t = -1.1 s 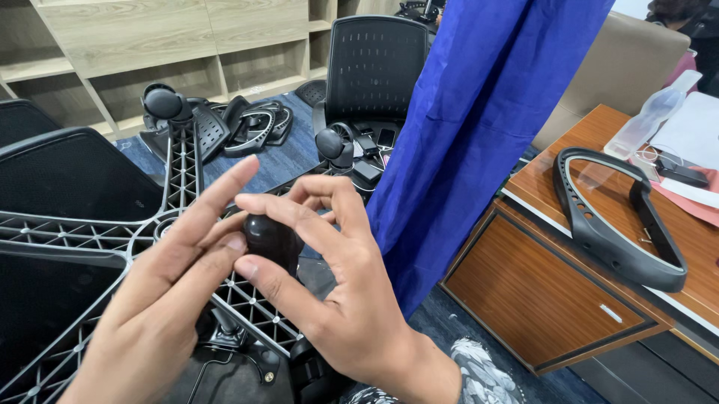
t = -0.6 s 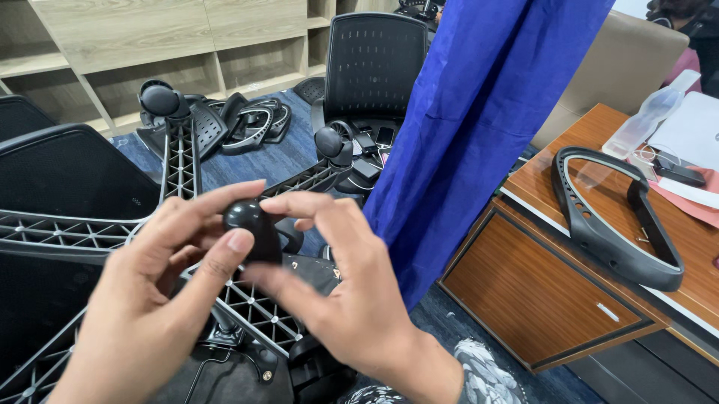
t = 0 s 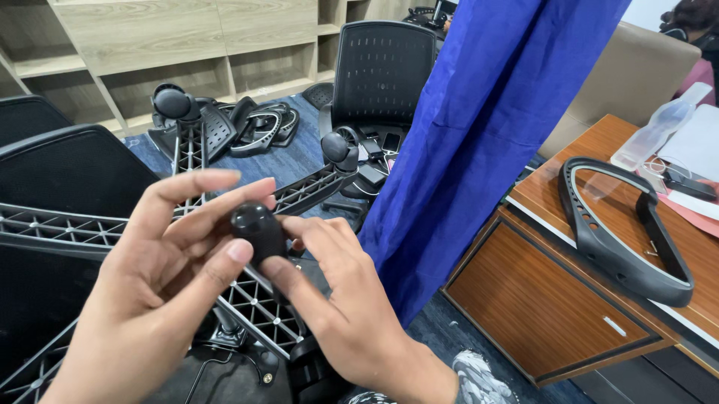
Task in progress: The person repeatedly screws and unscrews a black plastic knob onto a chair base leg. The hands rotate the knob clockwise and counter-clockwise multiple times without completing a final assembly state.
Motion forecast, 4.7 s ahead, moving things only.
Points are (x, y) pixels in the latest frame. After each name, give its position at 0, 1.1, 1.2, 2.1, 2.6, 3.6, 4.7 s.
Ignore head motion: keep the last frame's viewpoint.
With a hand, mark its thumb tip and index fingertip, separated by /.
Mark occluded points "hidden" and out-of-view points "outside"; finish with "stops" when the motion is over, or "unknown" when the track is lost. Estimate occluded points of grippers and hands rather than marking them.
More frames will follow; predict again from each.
black-handled screwdriver: (261, 236) (253, 254) (256, 251) (251, 257) (253, 253) (243, 243) (260, 247)
left hand: (238, 247)/(234, 189) (254, 261)/(242, 215) (269, 262)/(259, 220) (255, 261)/(236, 229) (247, 255)/(240, 211) (245, 260)/(220, 217) (287, 283)/(286, 263)
right hand: (268, 267)/(272, 224) (241, 324)/(261, 231) (247, 284)/(272, 222) (270, 259)/(259, 244) (267, 250)/(250, 231) (228, 266)/(257, 218) (263, 231)/(239, 204)

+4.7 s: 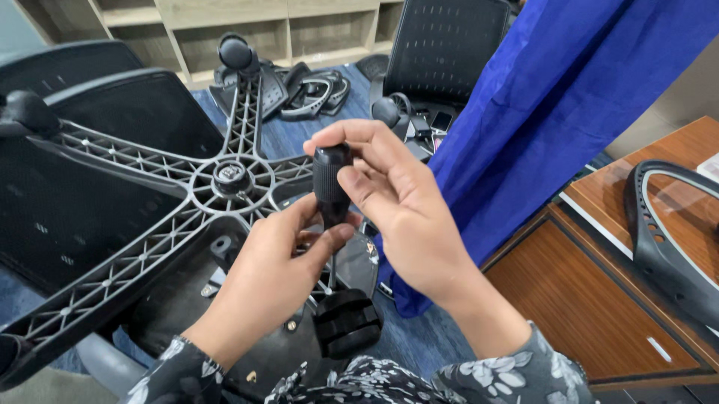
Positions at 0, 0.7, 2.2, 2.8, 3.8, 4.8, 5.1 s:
black-handled screwdriver: (331, 191) (330, 191) (335, 198) (323, 197) (338, 200) (350, 205) (346, 199)
left hand: (349, 231)/(349, 214) (345, 242)/(342, 220) (333, 242)/(347, 212) (323, 247)/(336, 208) (335, 248)/(354, 218) (340, 258)/(340, 243) (334, 256)/(338, 230)
right hand: (342, 172)/(322, 142) (337, 168)/(319, 132) (329, 182)/(313, 136) (339, 180)/(317, 139) (340, 167)/(329, 139) (346, 176)/(343, 145) (369, 174)/(355, 146)

